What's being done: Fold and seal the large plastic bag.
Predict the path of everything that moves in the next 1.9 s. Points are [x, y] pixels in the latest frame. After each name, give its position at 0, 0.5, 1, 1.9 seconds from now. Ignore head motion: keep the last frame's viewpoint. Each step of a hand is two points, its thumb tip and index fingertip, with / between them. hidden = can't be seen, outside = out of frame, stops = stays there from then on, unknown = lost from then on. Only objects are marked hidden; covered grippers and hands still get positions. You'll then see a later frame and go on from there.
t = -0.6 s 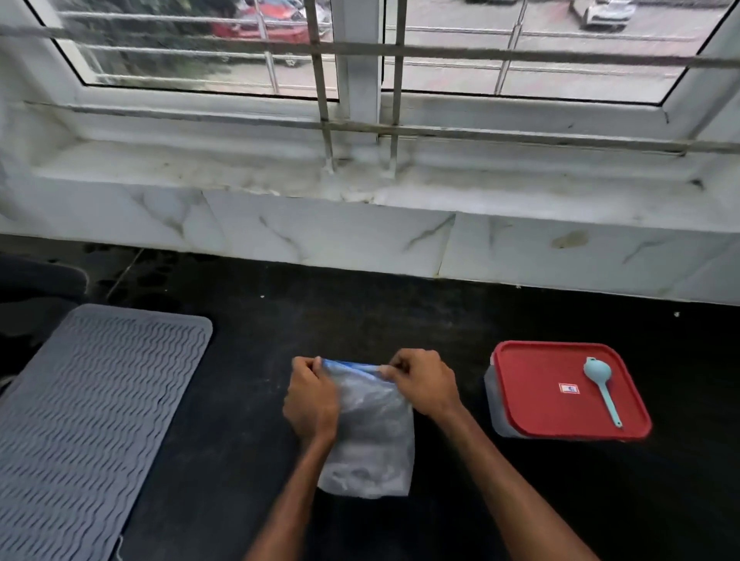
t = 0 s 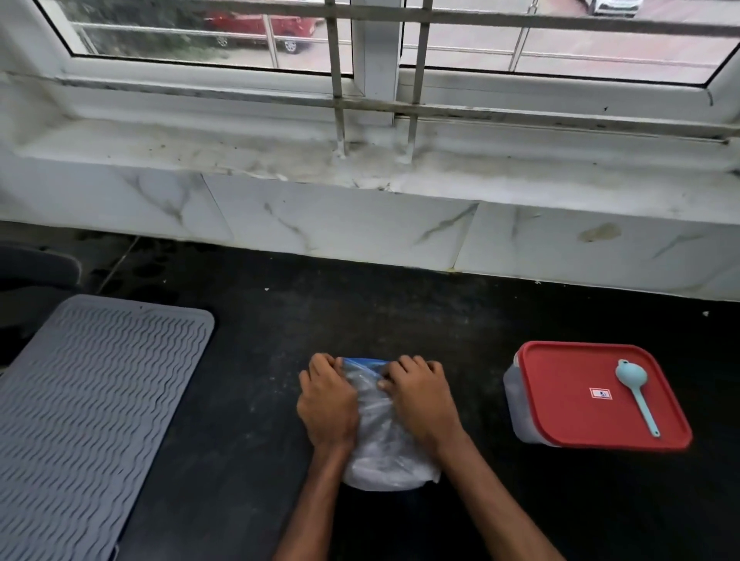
left hand: [338, 361]/[333, 369] [337, 361]/[334, 368] [339, 363]/[333, 366] [384, 410]/[369, 369]
right hand: [381, 382]/[387, 378] [395, 364]/[403, 355] [395, 364]/[412, 330] [397, 392]/[415, 353]

